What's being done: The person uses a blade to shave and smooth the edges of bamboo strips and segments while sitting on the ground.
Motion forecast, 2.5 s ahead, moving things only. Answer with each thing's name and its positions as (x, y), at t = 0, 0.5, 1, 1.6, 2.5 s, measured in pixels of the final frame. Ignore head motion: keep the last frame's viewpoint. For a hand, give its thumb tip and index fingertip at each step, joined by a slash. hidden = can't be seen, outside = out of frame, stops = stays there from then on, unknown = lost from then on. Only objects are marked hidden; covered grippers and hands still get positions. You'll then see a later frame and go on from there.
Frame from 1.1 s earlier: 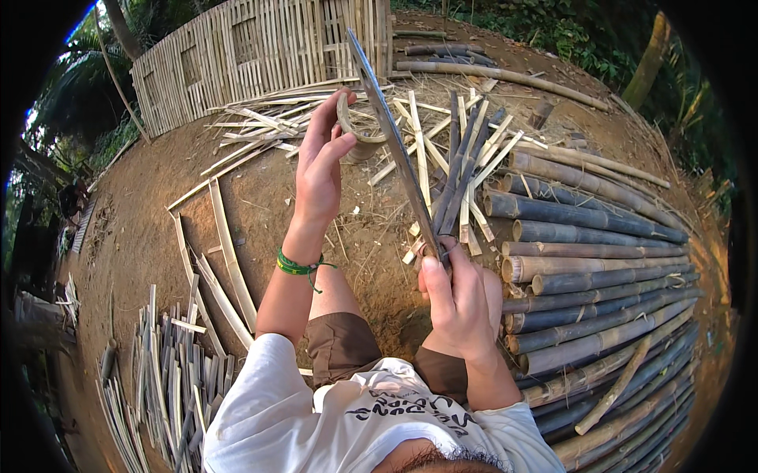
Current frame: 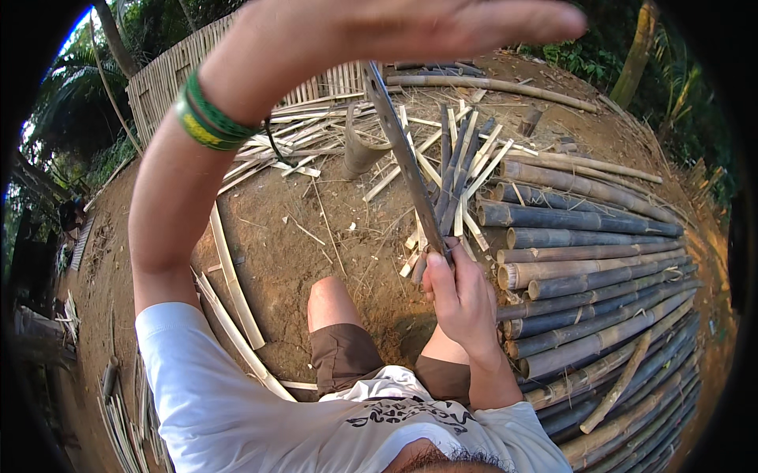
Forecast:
machete: (406, 166) (419, 177) (401, 160) (371, 130) (304, 147)
hollow bamboo segment: (364, 142) (373, 140) (365, 138) (359, 118) (224, 237)
right hand: (430, 256)/(432, 261) (437, 245)/(437, 257) (422, 240)/(423, 248) (384, 198)/(387, 211) (588, 347)/(601, 355)

